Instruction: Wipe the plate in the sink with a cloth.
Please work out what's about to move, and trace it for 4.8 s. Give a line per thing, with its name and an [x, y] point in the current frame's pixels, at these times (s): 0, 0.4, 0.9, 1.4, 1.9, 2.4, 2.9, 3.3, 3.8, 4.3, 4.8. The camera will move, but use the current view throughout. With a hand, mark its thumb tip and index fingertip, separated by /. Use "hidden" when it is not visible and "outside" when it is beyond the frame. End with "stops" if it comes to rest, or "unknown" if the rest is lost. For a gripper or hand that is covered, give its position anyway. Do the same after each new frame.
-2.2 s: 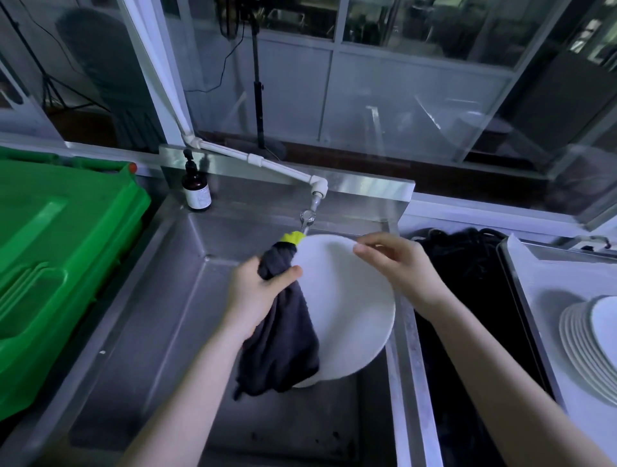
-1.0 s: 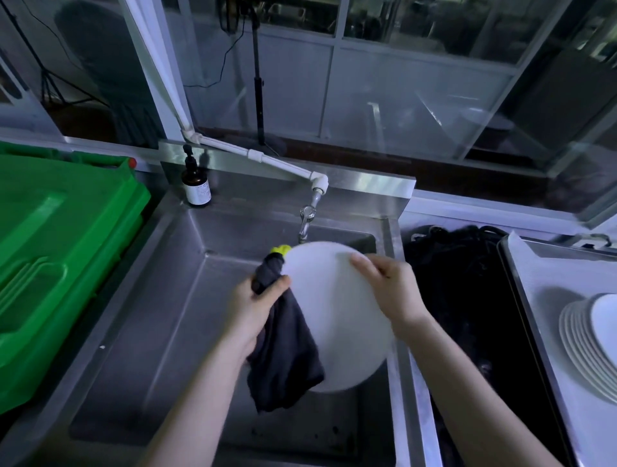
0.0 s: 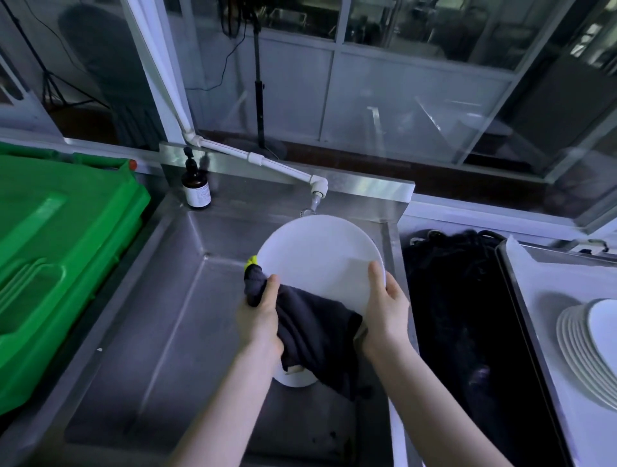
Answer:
gray and yellow cloth: [308, 328] [276, 321] [259, 271] [321, 242] [324, 238] [310, 250] [303, 284] [318, 281] [312, 281] [317, 261] [317, 271]
white plate: [320, 275] [312, 280] [339, 281] [347, 290] [345, 291] [332, 315] [354, 265] [357, 261] [354, 263] [351, 264] [347, 268]
left hand: [271, 273]/[271, 284] [261, 253]/[262, 264] [194, 235]/[214, 237] [343, 275]/[343, 240] [339, 267]/[346, 236] [327, 267]/[330, 241] [324, 318]/[330, 288] [338, 319]/[342, 287] [326, 308]/[329, 277] [347, 296]/[356, 269] [331, 307]/[340, 275]
right hand: [370, 262]/[356, 280] [344, 330]/[328, 303] [349, 299]/[358, 317] [349, 280]/[360, 300] [345, 277]/[354, 298] [345, 300]/[345, 255] [388, 264]/[391, 232] [384, 261]/[388, 234] [385, 262]/[390, 234] [368, 261]/[369, 230] [368, 268]/[373, 230]

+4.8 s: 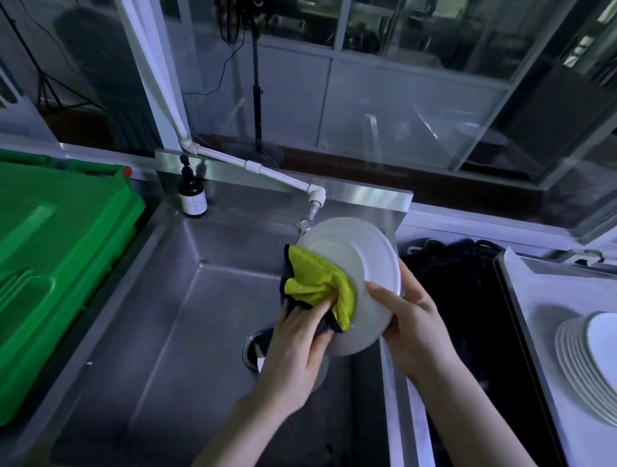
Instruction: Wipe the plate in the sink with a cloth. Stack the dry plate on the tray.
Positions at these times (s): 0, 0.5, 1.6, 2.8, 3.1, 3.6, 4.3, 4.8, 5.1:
gray and yellow cloth: [315, 287] [309, 265] [293, 289] [488, 412] [576, 420] [591, 422] [570, 423] [574, 422] [529, 421]
white plate: [345, 285] [340, 308] [348, 298] [517, 345] outside outside [605, 370] [609, 359] [609, 359]
left hand: [329, 324]/[338, 292] [323, 283]/[329, 254] [298, 303]/[299, 279] [503, 327]/[500, 335] [608, 361]/outside [614, 373]/outside [588, 359]/[572, 325] [585, 357]/[568, 331] [511, 346]/[513, 334]
right hand: [367, 286]/[373, 245] [358, 304]/[360, 259] [372, 304]/[377, 260] outside outside outside outside outside [601, 369]/[594, 352]

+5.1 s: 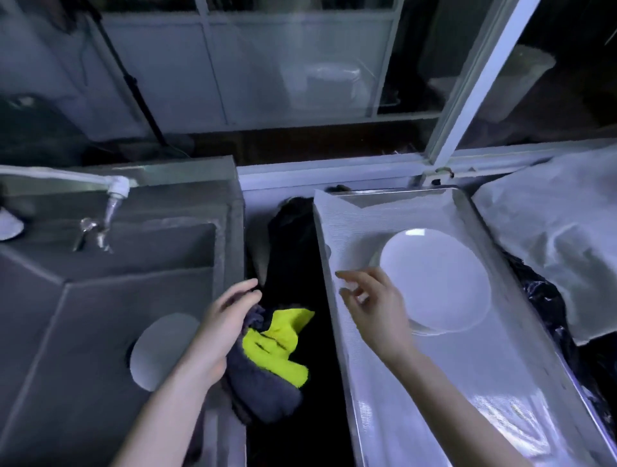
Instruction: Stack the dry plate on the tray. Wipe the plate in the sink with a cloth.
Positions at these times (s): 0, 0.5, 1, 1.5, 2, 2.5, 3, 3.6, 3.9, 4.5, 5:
gray and yellow cloth: [269, 362] [84, 420] [109, 405] [127, 389] [144, 387] [129, 387] [88, 368] outside outside outside outside
white plate: [165, 351] [165, 351] [165, 351] [162, 347] [168, 349] [161, 350] [125, 324] [51, 322] [26, 302] [7, 279] [0, 270]
left hand: [258, 294]/[263, 281] [85, 360]/[83, 359] [118, 370]/[114, 367] [135, 357]/[136, 356] [138, 358]/[141, 360] [129, 366]/[125, 364] [85, 340]/[91, 340] outside outside/[24, 299] outside/[1, 300] outside
right hand: [344, 292]/[336, 277] [168, 336]/[165, 320] [170, 348]/[189, 331] [183, 345]/[201, 337] [189, 343]/[200, 337] [188, 342]/[197, 335] [158, 317]/[152, 310] [98, 312]/[74, 294] [75, 303]/[44, 286] [54, 281]/[22, 264] [48, 272]/[18, 250]

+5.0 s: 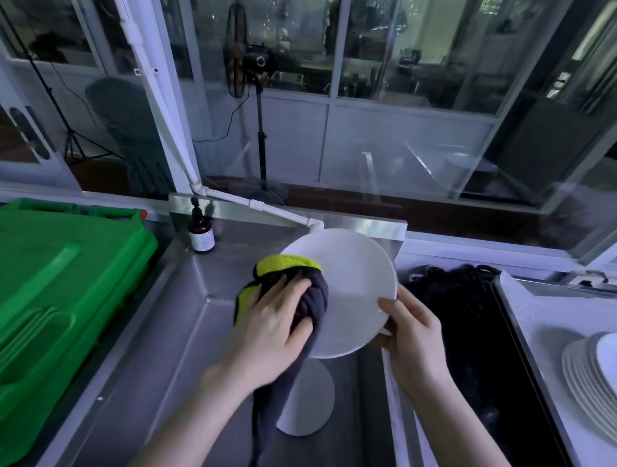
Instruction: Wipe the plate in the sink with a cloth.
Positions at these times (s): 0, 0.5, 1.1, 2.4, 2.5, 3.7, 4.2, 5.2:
gray and yellow cloth: [287, 313] [312, 332] [301, 341] [278, 360] [280, 357] [269, 364] stops
white plate: [335, 293] [321, 299] [300, 315] [327, 349] [329, 325] [331, 341] [308, 313] [317, 315]
left hand: [304, 316]/[307, 283] [322, 287]/[320, 292] [328, 295]/[337, 274] [307, 300]/[296, 299] [282, 281]/[277, 293] [300, 295]/[294, 295] [255, 286]/[257, 303] [259, 295]/[264, 310]
right hand: [377, 304]/[366, 281] [359, 315]/[347, 297] [348, 314]/[336, 286] [332, 291]/[331, 294] [357, 271]/[352, 280] [333, 282]/[360, 303] [339, 288]/[347, 284] [358, 273]/[356, 306]

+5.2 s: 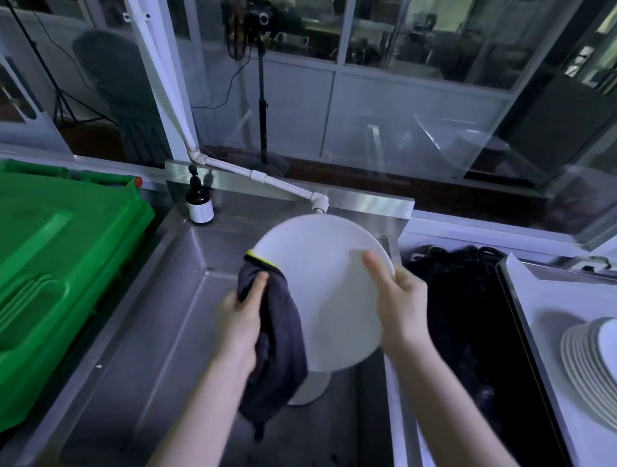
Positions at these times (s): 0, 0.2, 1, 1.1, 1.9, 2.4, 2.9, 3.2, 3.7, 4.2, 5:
gray and yellow cloth: [273, 339] [302, 351] [293, 345] [275, 346] [265, 347] [297, 348] [277, 342] [284, 342] [258, 350] [235, 293] [296, 281]
white plate: [322, 293] [314, 286] [317, 293] [333, 319] [331, 334] [307, 292] [313, 290] [298, 280] [307, 296] [330, 287] [328, 292]
left hand: [262, 270]/[267, 286] [253, 281]/[265, 302] [262, 270]/[266, 285] [291, 272]/[281, 284] [297, 280]/[288, 287] [252, 285]/[263, 308] [223, 275]/[237, 281] [242, 275]/[257, 295] [236, 261]/[246, 274] [173, 253]/[210, 246] [306, 253]/[301, 244]
right hand: [368, 251]/[364, 285] [363, 271]/[353, 286] [363, 264]/[356, 264] [345, 264]/[349, 273] [327, 275]/[353, 286] [352, 272]/[347, 292] [351, 246]/[347, 264] [344, 271]/[349, 258] [334, 327]/[307, 318] [342, 300]/[354, 316] [335, 297]/[337, 317]

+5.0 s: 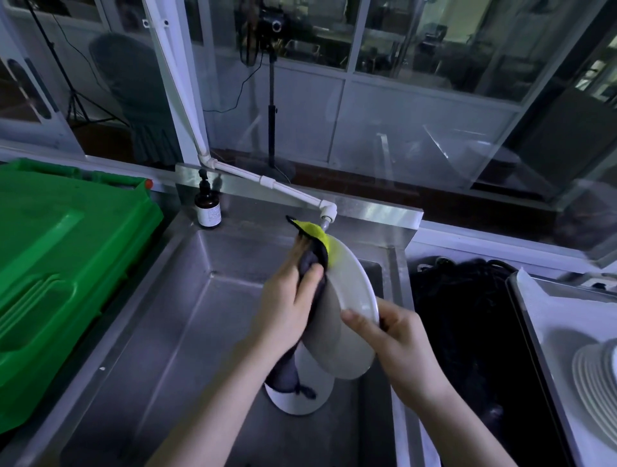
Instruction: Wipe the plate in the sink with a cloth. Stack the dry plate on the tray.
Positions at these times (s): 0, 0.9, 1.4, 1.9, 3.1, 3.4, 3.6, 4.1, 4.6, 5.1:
gray and yellow cloth: [305, 292] [301, 278] [327, 301] [333, 303] [315, 341] [325, 321] [310, 345] [329, 353] [414, 412] [584, 466]
white plate: [338, 304] [340, 306] [342, 267] [338, 277] [349, 285] [337, 307] [364, 304] [422, 306] [523, 366] outside
left hand: [317, 264]/[311, 253] [311, 280]/[312, 246] [353, 329]/[348, 295] [356, 309]/[359, 273] [313, 288]/[322, 257] [342, 287]/[346, 251] [307, 272]/[306, 257] [342, 283]/[356, 279] [453, 344]/[465, 344] [609, 387]/[616, 375]
right hand: [345, 311]/[347, 331] [359, 305]/[349, 299] [375, 269]/[358, 261] [371, 282]/[349, 275] [386, 283]/[366, 276] [374, 308]/[353, 299] [398, 310]/[378, 303] [440, 347]/[435, 347] [549, 427]/[523, 384] outside

